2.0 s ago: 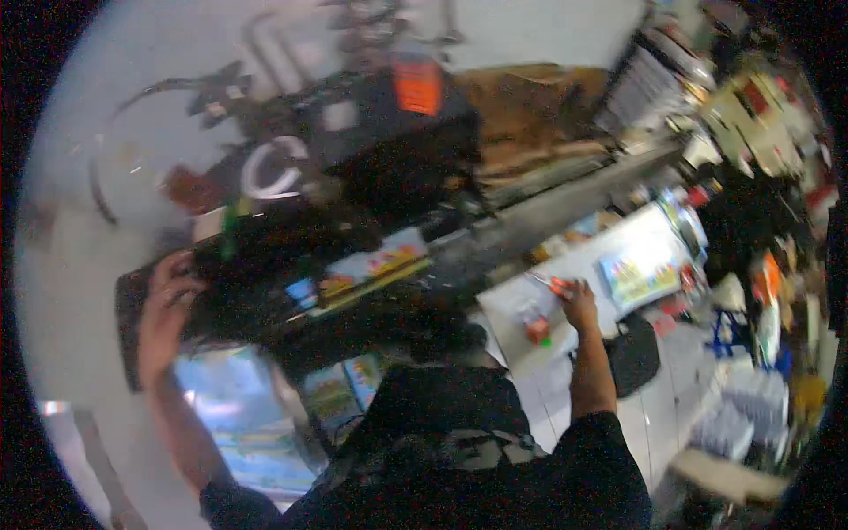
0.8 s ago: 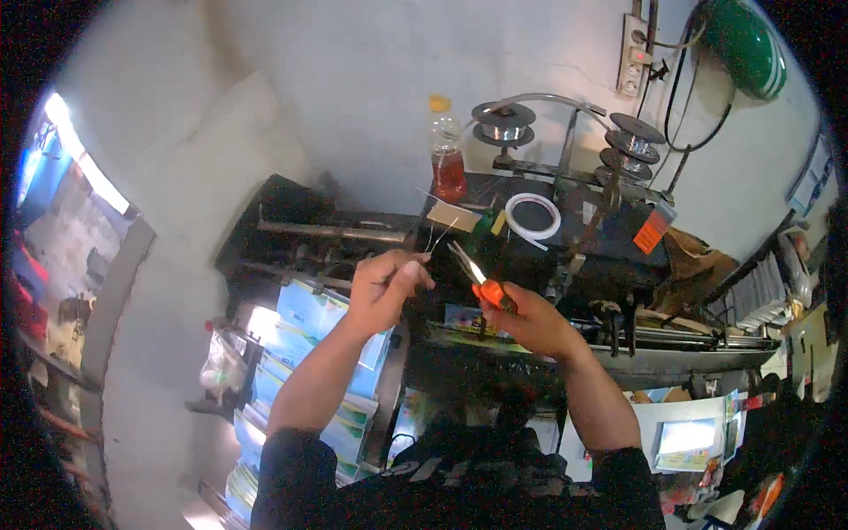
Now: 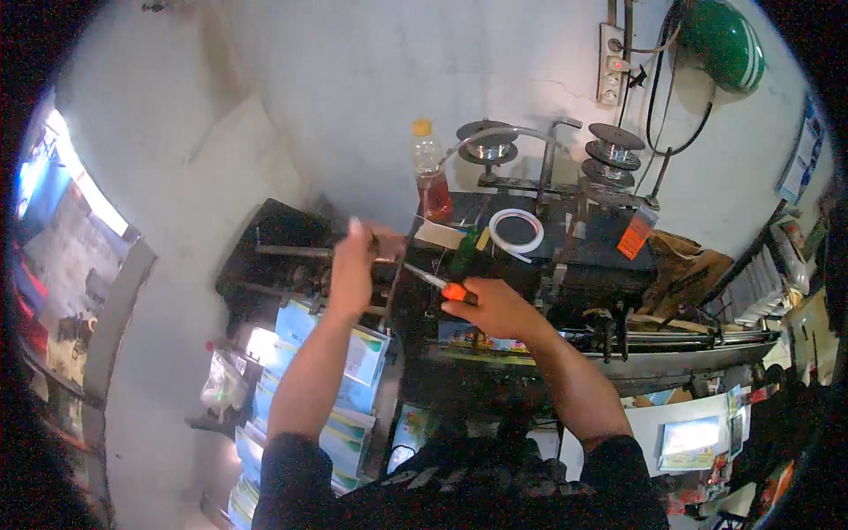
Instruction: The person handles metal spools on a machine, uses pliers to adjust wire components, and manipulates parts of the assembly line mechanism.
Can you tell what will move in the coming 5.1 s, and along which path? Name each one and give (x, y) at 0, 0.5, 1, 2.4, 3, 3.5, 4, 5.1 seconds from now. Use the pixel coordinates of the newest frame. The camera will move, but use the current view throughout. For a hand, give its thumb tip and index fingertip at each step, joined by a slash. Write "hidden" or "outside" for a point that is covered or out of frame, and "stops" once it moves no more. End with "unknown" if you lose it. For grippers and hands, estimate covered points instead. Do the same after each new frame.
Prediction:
orange-handled pliers: (450, 289) (448, 305) (631, 415) (627, 441) stops
curved metal wire guide: (504, 130) (504, 130) (504, 130) (504, 130) (504, 130) (504, 130) (529, 73) (493, 142)
thin silver wire strand: hidden hidden hidden (461, 214) (469, 206) (474, 204) (402, 95) (470, 154)
left hand: (367, 221)/(394, 237) (461, 247)/(467, 257) (447, 241)/(444, 237) (450, 261)/(443, 239) (459, 253)/(453, 237) (459, 237)/(450, 234) (457, 233)/(455, 234) (467, 171)/(491, 161)
right hand: (443, 309)/(468, 306) (450, 327)/(457, 314) (625, 419)/(629, 424) (570, 225)/(564, 225) (613, 162)/(602, 135) (604, 155)/(606, 142) (550, 47)/(539, 38) (481, 144)/(486, 132)

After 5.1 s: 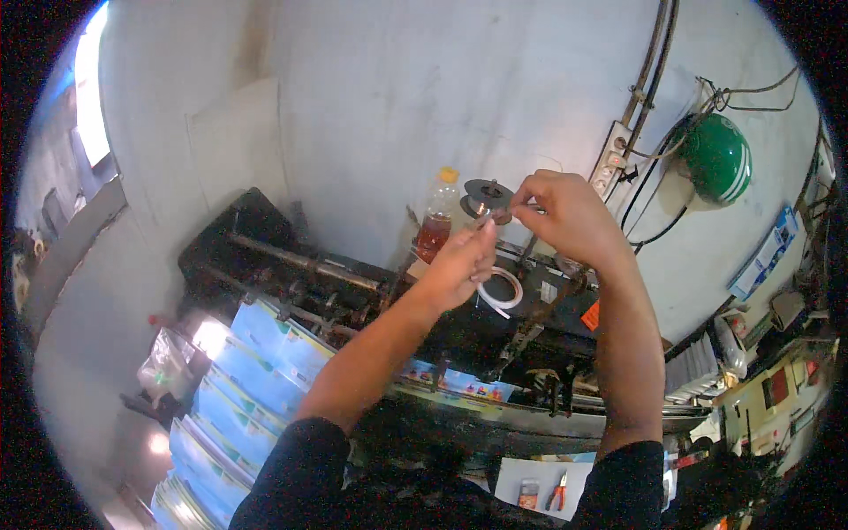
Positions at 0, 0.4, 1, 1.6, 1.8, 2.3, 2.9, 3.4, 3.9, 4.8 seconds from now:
curved metal wire guide: (517, 209) (520, 208) (526, 204) (488, 186) (479, 186) (469, 183) (478, 174) (490, 175) stops
thin silver wire strand: (501, 216) (505, 211) (529, 253) (547, 288) (557, 283) (593, 285) hidden hidden hidden hidden
left hand: (491, 228)/(507, 224) (480, 221)/(490, 217) (470, 216)/(480, 216) (449, 203)/(462, 206) (444, 202)/(455, 204) (435, 203)/(451, 204) (436, 199)/(444, 195) (446, 202)/(456, 202) (449, 202)/(459, 202) (453, 199)/(466, 199)
right hand: (521, 212)/(526, 204) (526, 203)/(532, 200) (662, 251)/(656, 245) (552, 300)/(553, 284) (566, 291)/(560, 284) (588, 304)/(575, 296) (587, 326)/(584, 316) (481, 380)/(487, 378) (483, 373)/(485, 370) (488, 374)/(489, 372)

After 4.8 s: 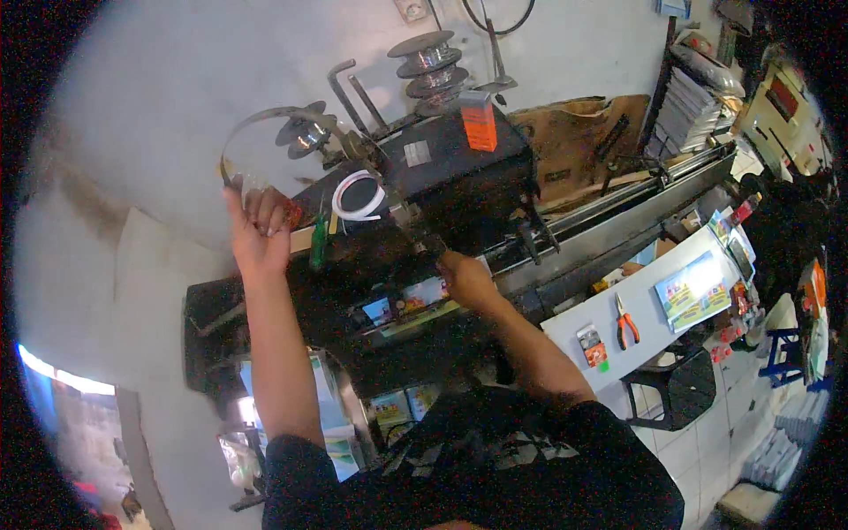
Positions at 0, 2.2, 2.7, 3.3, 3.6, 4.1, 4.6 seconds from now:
curved metal wire guide: (276, 113) (277, 111) (274, 117) (275, 115) (271, 111) (271, 119) (253, 132)
thin silver wire strand: hidden (444, 250) (465, 272) (529, 320) hidden hidden hidden
left hand: (223, 193)/(240, 175) (221, 187)/(238, 170) (225, 191)/(242, 176) (222, 191)/(240, 180) (218, 185)/(243, 175) (197, 194)/(248, 169) (234, 204)/(252, 208)
right hand: (441, 267)/(444, 263) (457, 281)/(463, 283) (513, 309)/(516, 308) (602, 404)/(595, 398) (606, 439)/(603, 435) (590, 425)/(589, 422) (608, 325)/(610, 315)

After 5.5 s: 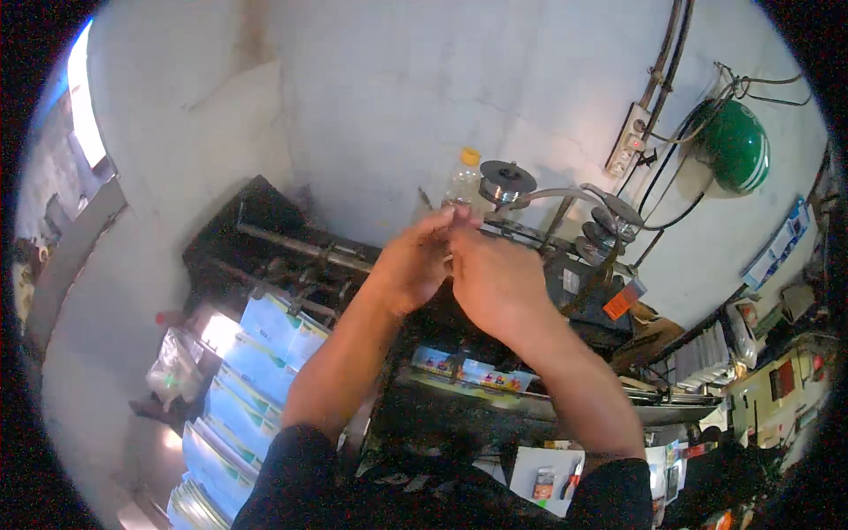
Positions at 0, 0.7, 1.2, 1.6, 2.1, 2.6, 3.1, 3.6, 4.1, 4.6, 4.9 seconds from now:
thin silver wire strand: hidden (523, 140) (523, 154) (565, 148) (480, 186) (391, 233) (447, 218) (289, 114) (367, 157) (397, 176) (396, 178)
left hand: (444, 212)/(467, 216) (484, 213)/(490, 197) (482, 228)/(484, 213) (468, 225)/(476, 221) (450, 270)/(464, 265) (335, 235)/(359, 226) (415, 239)/(433, 222) (280, 192)/(310, 175) (336, 32)/(345, 29) (307, 157)/(317, 157) (329, 154)/(337, 152)
right hand: (460, 255)/(466, 247) (555, 134)/(555, 151) (596, 121)/(591, 137) (591, 144)/(583, 160) (549, 197)/(523, 184) (529, 208)/(524, 184) (529, 197)/(528, 190) (533, 203)/(530, 190) (528, 210)/(524, 191) (515, 198)/(521, 188) (535, 184)/(529, 175)

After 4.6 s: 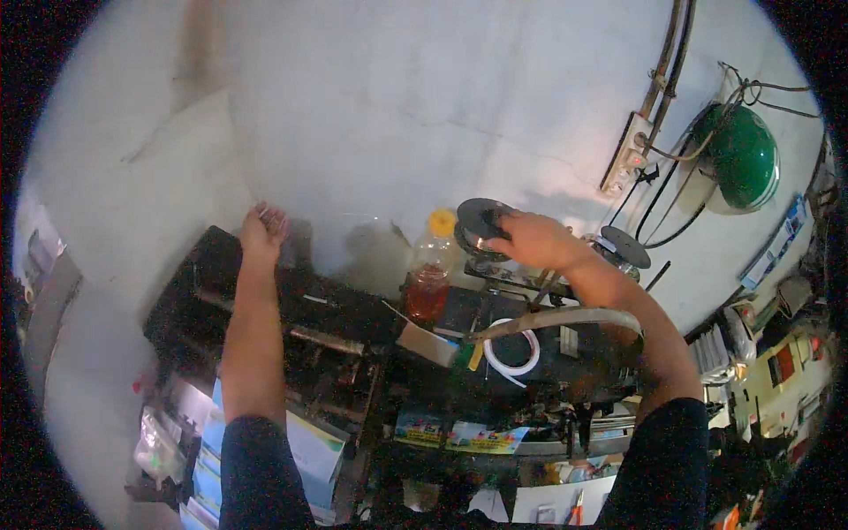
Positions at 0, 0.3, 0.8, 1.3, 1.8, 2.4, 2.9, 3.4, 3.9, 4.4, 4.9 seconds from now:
dark spool of silver wire: (485, 229) (487, 230) (491, 230) (486, 230) (487, 232) (493, 236) (485, 232) (486, 228) (414, 65) outside outside
thin silver wire strand: (358, 217) (357, 222) (357, 230) (407, 208) hidden hidden hidden hidden hidden outside outside
left hand: (254, 207)/(266, 204) (279, 199)/(288, 195) (323, 196)/(331, 196) (393, 172)/(403, 173) (467, 201)/(474, 201) (467, 229)/(469, 225) (465, 220)/(467, 224) (479, 196)/(492, 209) (383, 31)/(403, 38) outside outside
right hand: (498, 245)/(504, 229) (521, 227)/(514, 213) (529, 245)/(513, 229) (516, 224)/(491, 200) (522, 218)/(504, 185) (544, 230)/(533, 200) (640, 240)/(629, 207) (704, 392)/(709, 371) (689, 494)/(697, 475) (469, 519)/(450, 503) outside

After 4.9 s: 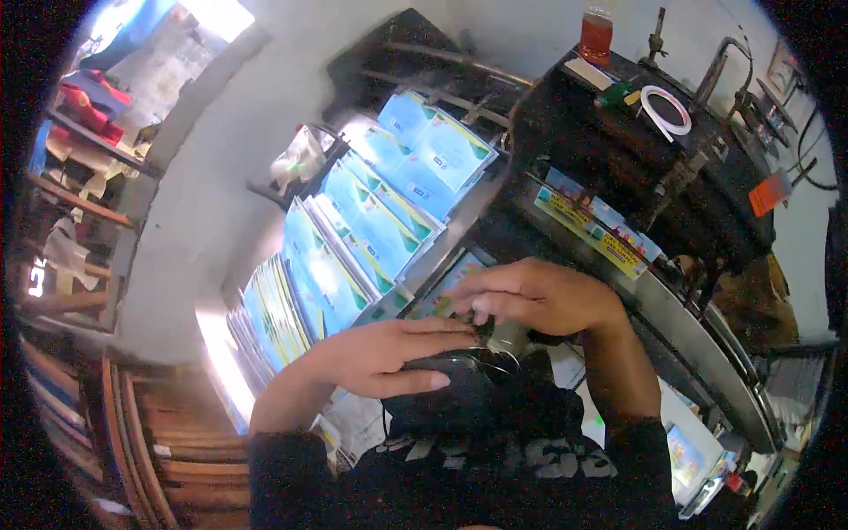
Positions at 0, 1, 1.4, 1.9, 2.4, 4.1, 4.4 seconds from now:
dark spool of silver wire: (444, 390) (455, 368) (479, 371) (518, 379) (496, 354) outside outside
thin silver wire strand: (493, 355) (581, 253) (618, 321) (577, 347) (633, 337) hidden hidden
left hand: (444, 381)/(474, 342) (443, 338)/(481, 316) (478, 331)/(504, 334) (540, 351)/(553, 350) (503, 330)/(532, 303) unknown
right hand: (478, 304)/(459, 297) (642, 226)/(628, 226) (669, 296)/(671, 283) (587, 347)/(579, 308) (693, 377)/(688, 372) unknown

